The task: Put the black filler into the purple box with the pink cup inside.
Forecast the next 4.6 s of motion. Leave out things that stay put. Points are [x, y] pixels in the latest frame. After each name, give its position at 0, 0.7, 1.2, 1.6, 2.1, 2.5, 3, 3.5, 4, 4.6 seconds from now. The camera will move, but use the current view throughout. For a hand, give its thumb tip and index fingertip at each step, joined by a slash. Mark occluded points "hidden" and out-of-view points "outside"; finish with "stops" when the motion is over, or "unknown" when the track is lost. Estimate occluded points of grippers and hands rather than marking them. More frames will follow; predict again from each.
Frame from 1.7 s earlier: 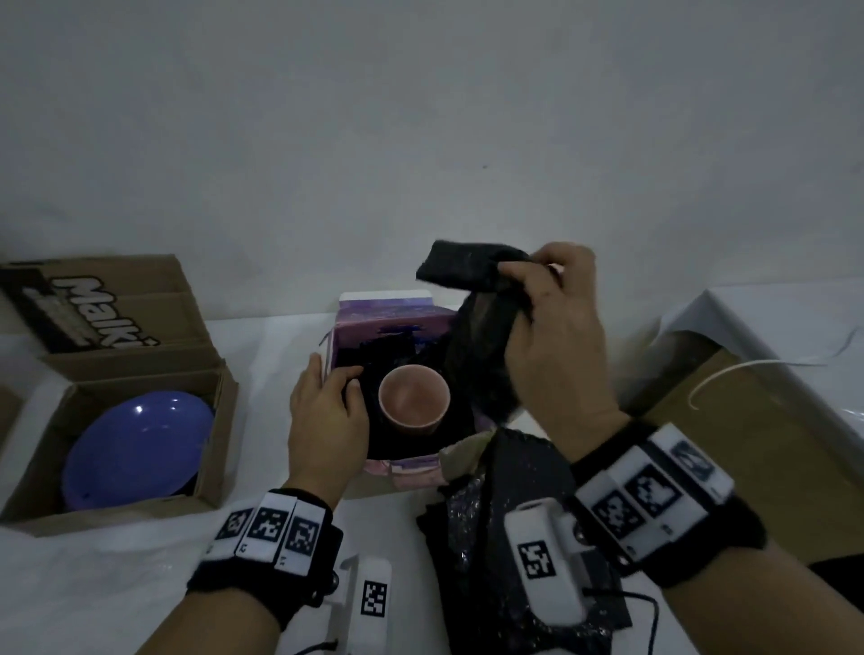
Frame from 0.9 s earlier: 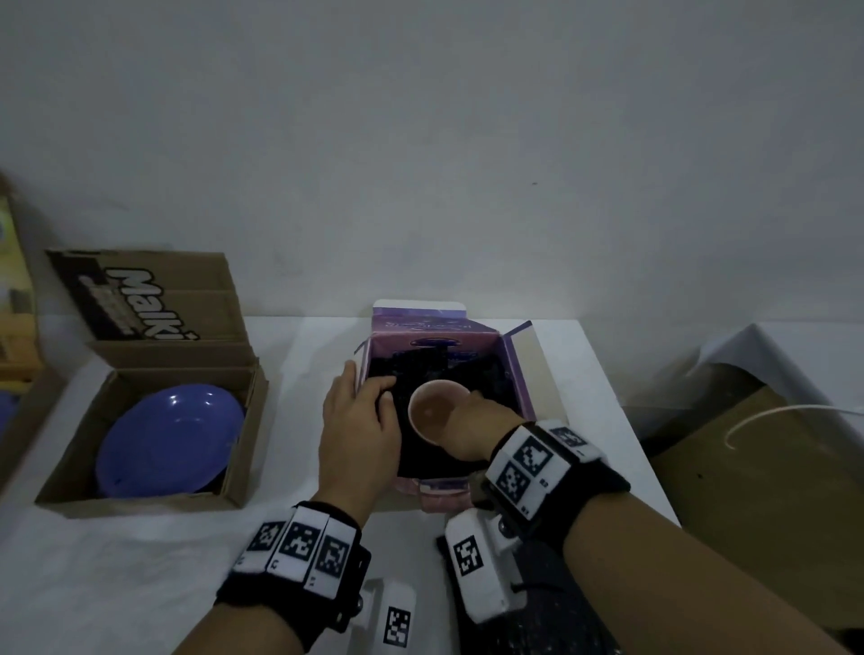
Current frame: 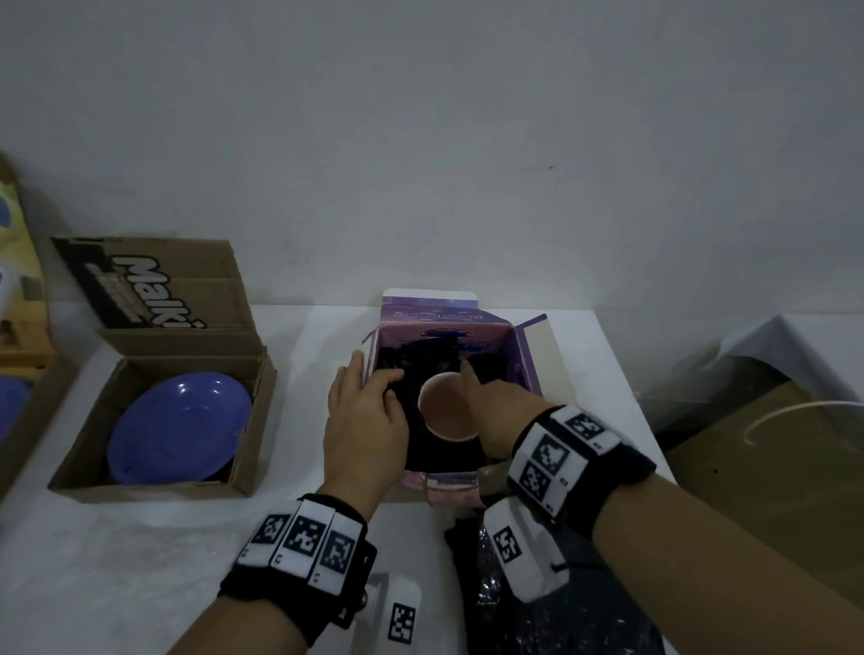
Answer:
black filler sheet: [567, 601] [567, 601] [567, 601] [583, 585] [645, 495] [487, 373] [459, 393] [441, 404] [449, 409] [432, 405]
left hand: [387, 390]/[401, 366] [407, 395]/[405, 383] [396, 413]/[400, 372] [407, 407]/[404, 367] [399, 375]/[370, 330] [367, 364]/[374, 329] [386, 379]/[389, 337] [392, 401]/[402, 371] [389, 415]/[402, 373] [390, 415]/[398, 368]
right hand: [486, 431]/[462, 359] [465, 419]/[477, 357] [511, 442]/[508, 435] [557, 479]/[567, 481] [591, 465]/[606, 470] [469, 423]/[455, 398] [422, 418]/[434, 351] [427, 406]/[443, 345] [489, 436]/[486, 371] [456, 452]/[444, 358]

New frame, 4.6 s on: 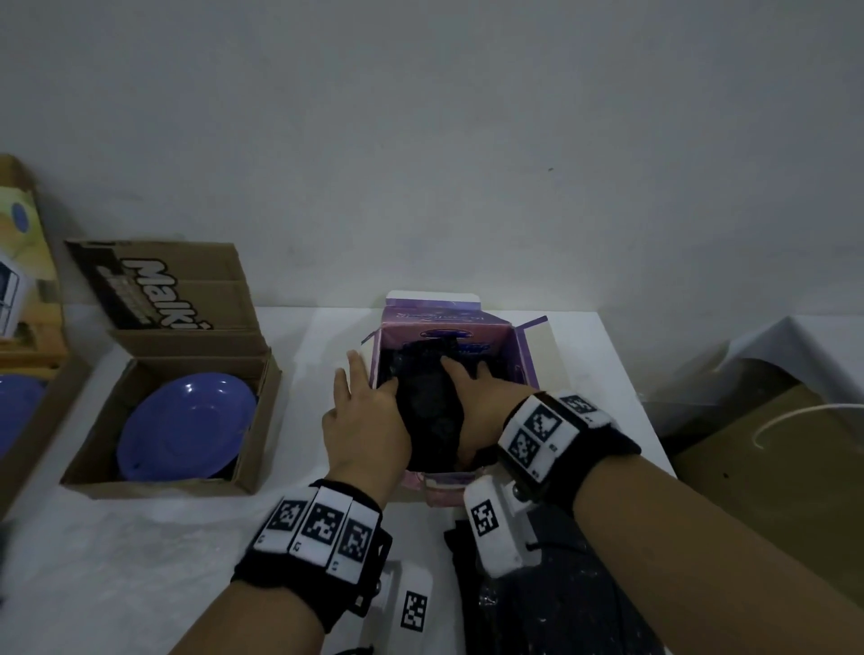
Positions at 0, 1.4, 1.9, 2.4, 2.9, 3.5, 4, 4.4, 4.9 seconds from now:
black filler sheet: [432, 405] [429, 406] [450, 403] [450, 403] [450, 403] [450, 403] [450, 403] [450, 403] hidden
black filler sheet: [553, 594] [553, 594] [553, 594] [556, 577] [573, 540] [611, 529] [573, 552] [711, 386] [474, 382]
left hand: [391, 415]/[399, 369] [392, 414]/[376, 332] [383, 416]/[377, 339] [384, 413]/[388, 351] [386, 409]/[393, 353] [389, 392]/[392, 354] [389, 391]/[392, 353] [388, 375]/[384, 341] [379, 368]/[383, 337]
right hand: [456, 452]/[445, 359] [423, 420]/[417, 345] [574, 384]/[573, 407] outside/[501, 551] [570, 545]/[544, 508] [608, 462]/[608, 441] [557, 614]/[525, 524] [663, 422]/[674, 360] [426, 450]/[423, 382]

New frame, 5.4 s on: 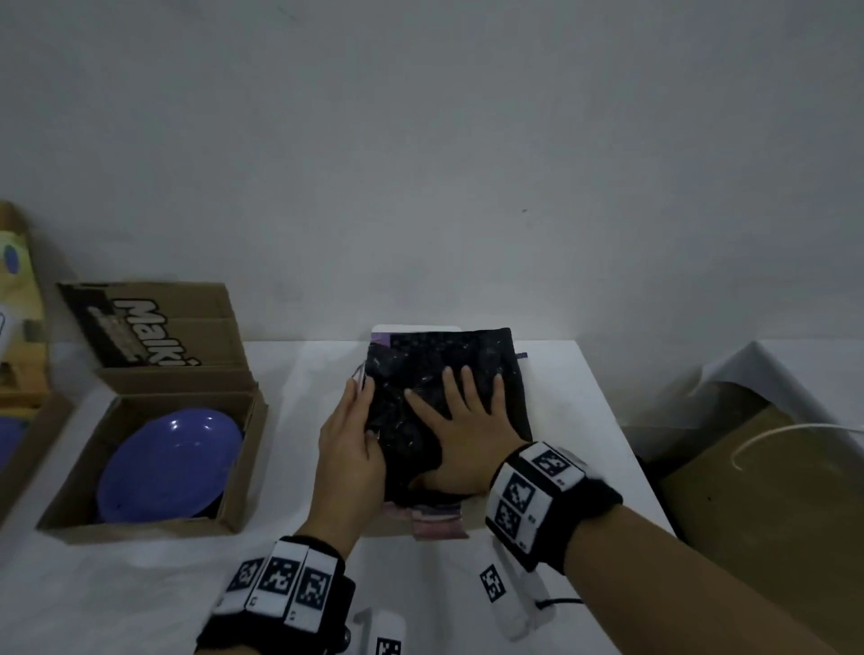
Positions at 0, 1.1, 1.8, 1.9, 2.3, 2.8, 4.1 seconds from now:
black filler sheet: [443, 402] [444, 399] [446, 401] [448, 401] [455, 422] [444, 428] [458, 421]
left hand: [366, 428]/[370, 374] [489, 470]/[472, 383] [490, 474]/[479, 396] [495, 472]/[477, 391] [445, 418]/[417, 368] [405, 445]/[413, 370] [446, 470]/[456, 380]
right hand: [406, 479]/[408, 387] [514, 403]/[526, 387] [513, 404]/[526, 387] [511, 404]/[528, 387] [485, 447]/[469, 375] [469, 456]/[460, 381] [451, 476]/[458, 375]

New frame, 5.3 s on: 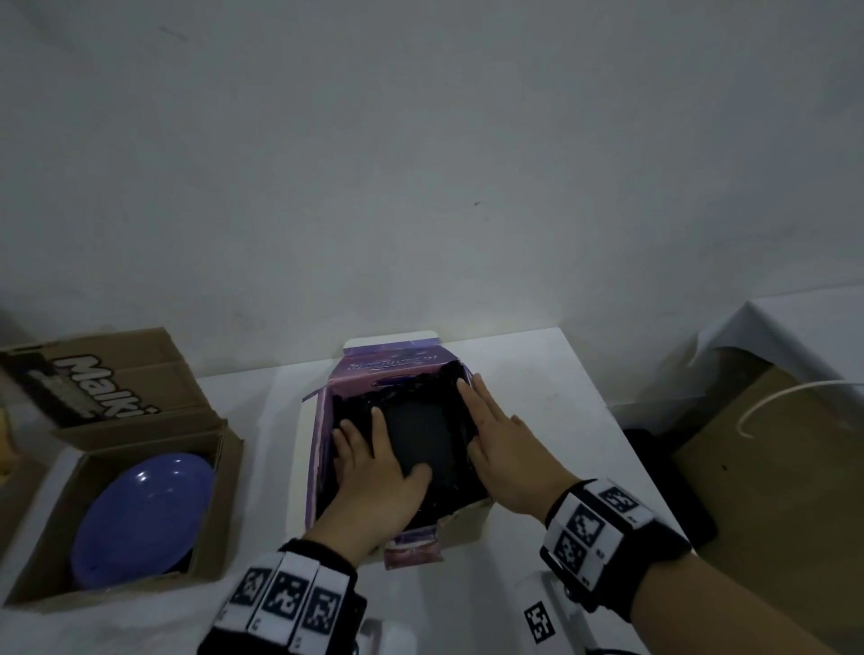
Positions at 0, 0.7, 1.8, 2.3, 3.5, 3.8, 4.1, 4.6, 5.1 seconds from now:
black filler sheet: [412, 443] [394, 424] [409, 437] [407, 446] [405, 449] [406, 448] [399, 459] stops
left hand: [421, 466]/[372, 406] [467, 437]/[465, 384] [437, 435]/[385, 393] [358, 486]/[381, 394] [337, 439]/[354, 417] [341, 434]/[352, 395] [316, 412]/[299, 377] [326, 415]/[328, 387] [327, 430]/[345, 372]
right hand: [467, 432]/[458, 374] [472, 430]/[467, 370] [466, 451]/[463, 368] [471, 451]/[467, 369] [472, 444]/[468, 371] [473, 444]/[467, 371] [458, 442]/[472, 364] [460, 413]/[460, 384] [466, 420]/[465, 380]

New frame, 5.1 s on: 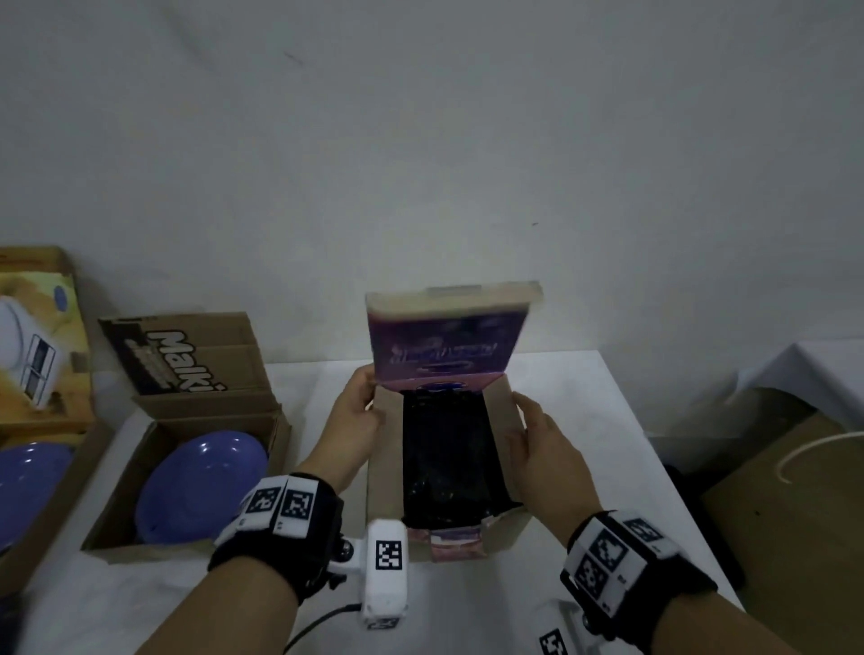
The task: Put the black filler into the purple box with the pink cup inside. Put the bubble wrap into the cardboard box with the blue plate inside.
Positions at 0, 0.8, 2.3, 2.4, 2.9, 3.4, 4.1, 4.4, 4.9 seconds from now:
purple-lined cardboard box: [445, 452] [451, 465] [449, 471] [449, 471] [449, 469] [446, 466] [445, 464] [446, 463] [474, 460]
left hand: [379, 422]/[402, 370] [407, 468]/[376, 399] [408, 427]/[399, 384] [407, 428]/[398, 384] [408, 428]/[401, 384] [407, 423]/[402, 381] [407, 430]/[402, 387] [408, 430]/[401, 388] [177, 481]/[185, 456]
right hand: [513, 427]/[512, 389] [506, 496]/[524, 478] [450, 558]/[446, 543] [457, 548]/[448, 543] [441, 546]/[449, 492] [414, 576]/[439, 468] [471, 532]/[460, 449] [467, 530]/[459, 455] [260, 510]/[265, 489]

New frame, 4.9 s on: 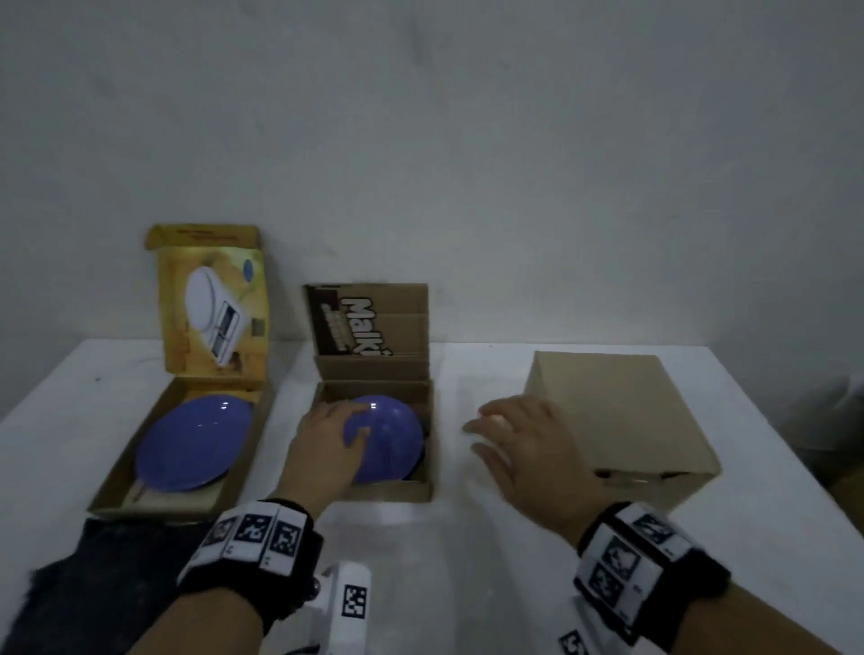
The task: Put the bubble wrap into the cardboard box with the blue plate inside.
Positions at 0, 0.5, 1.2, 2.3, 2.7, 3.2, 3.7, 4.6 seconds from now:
clear bubble wrap piece: hidden hidden [405, 444] [360, 536] [392, 425] [391, 458] [392, 459] [395, 470]
left hand: [367, 427]/[367, 408] [307, 460]/[318, 426] [306, 448]/[315, 438] [307, 453]/[317, 437] [305, 456]/[316, 437] [320, 448]/[336, 424] [331, 443]/[343, 410] [332, 445]/[339, 414]
right hand: [478, 446]/[471, 432] [335, 571]/[349, 521] [419, 437]/[411, 431] [358, 563]/[348, 536] [396, 423]/[400, 406] [403, 483]/[407, 480] [399, 460]/[388, 423] [401, 465]/[399, 463]

